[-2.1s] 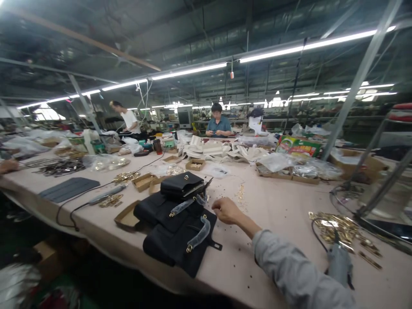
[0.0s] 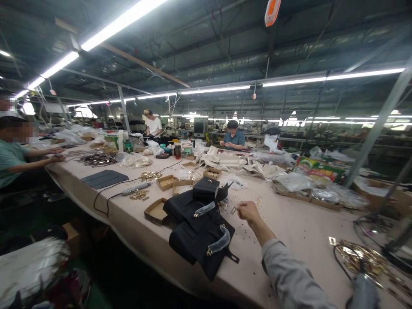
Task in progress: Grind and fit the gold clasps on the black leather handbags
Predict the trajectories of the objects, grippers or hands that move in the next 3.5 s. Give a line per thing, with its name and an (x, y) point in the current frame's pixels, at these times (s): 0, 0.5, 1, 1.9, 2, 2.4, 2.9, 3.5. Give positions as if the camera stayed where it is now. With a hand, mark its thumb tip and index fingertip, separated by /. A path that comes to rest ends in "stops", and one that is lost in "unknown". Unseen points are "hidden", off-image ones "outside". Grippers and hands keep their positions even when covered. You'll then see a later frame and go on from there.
gold rectangular clasp: (234, 209) outside outside outside outside outside outside outside
right hand: (233, 199)/(235, 203) outside outside outside outside outside outside outside

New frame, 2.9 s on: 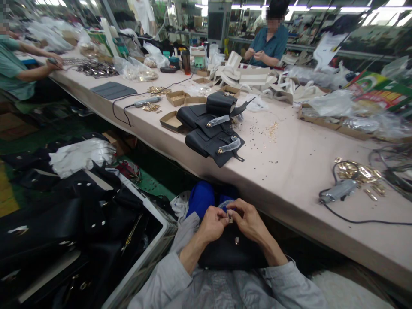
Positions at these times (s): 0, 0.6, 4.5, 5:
left hand: (228, 220)/(228, 225) (232, 212)/(234, 213) unknown

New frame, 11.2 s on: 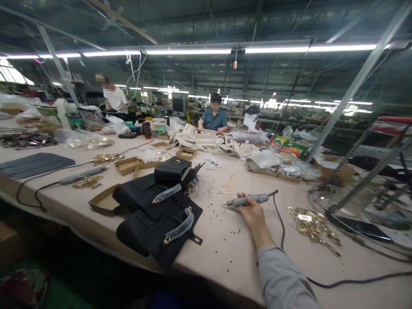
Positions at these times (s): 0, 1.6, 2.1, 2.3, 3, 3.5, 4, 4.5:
gray corded electric screwdriver: (248, 201) (264, 229) outside outside outside outside outside outside
right hand: (246, 197)/(250, 196) (264, 223)/(266, 220) outside outside outside outside outside outside

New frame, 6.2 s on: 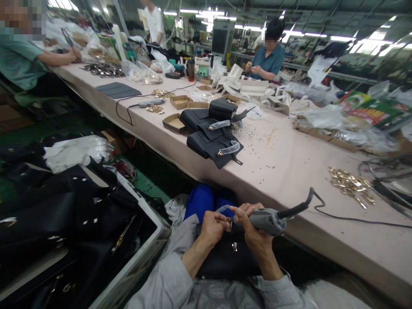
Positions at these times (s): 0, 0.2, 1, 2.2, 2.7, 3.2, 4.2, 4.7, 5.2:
gray corded electric screwdriver: (263, 221) (266, 218) (268, 212) (268, 211) (269, 211) (276, 214) (268, 213) (262, 216) (265, 217)
right hand: (238, 211)/(247, 217) (242, 207)/(251, 215) (260, 205)/(262, 208) (265, 203)/(265, 207) (265, 204)/(266, 208) (275, 206)/(275, 212) (257, 207)/(261, 208) (246, 211)/(253, 212) (251, 207)/(258, 210)

